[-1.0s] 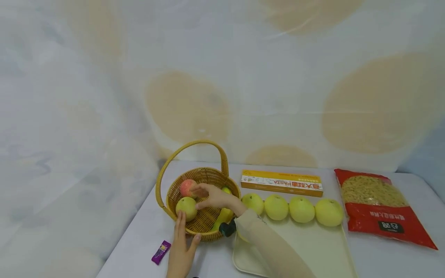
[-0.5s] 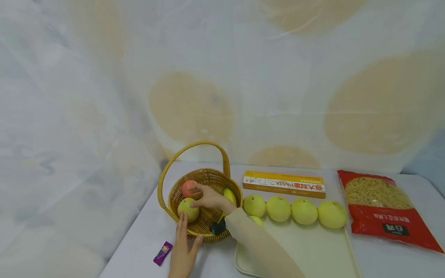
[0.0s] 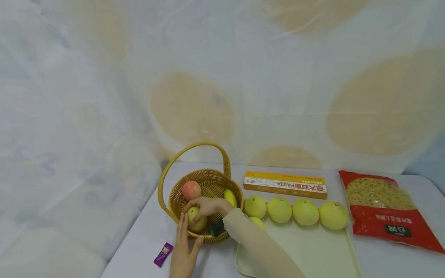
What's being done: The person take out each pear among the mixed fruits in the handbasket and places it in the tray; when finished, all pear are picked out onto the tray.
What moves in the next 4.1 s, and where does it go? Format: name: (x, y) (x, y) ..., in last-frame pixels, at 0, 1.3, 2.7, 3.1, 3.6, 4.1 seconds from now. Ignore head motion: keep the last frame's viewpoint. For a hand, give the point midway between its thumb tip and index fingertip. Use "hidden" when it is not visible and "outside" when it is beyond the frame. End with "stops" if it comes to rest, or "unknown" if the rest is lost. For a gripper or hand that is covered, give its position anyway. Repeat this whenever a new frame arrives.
round yellow-green pear: (196, 219) (235, 189) (255, 231) stops
large pale yellow pear: (254, 229) (276, 236) (290, 264) stops
right hand: (189, 217) (231, 188) (254, 231) (254, 229) (276, 228) (285, 244)

